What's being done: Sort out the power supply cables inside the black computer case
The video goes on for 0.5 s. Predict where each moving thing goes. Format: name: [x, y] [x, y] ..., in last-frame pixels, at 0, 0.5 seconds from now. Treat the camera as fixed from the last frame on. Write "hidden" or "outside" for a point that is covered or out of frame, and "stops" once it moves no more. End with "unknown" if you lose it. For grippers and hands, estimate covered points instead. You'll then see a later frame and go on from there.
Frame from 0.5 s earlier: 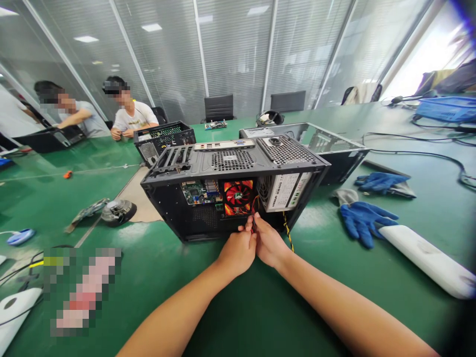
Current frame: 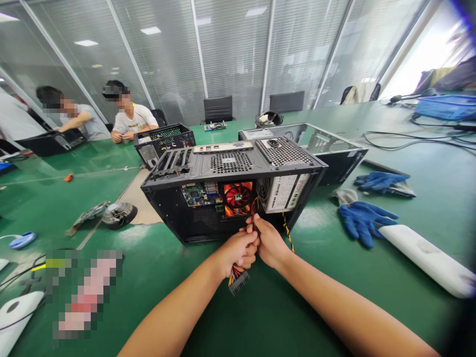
multicolored power supply cable bundle: [245, 250] [251, 234]

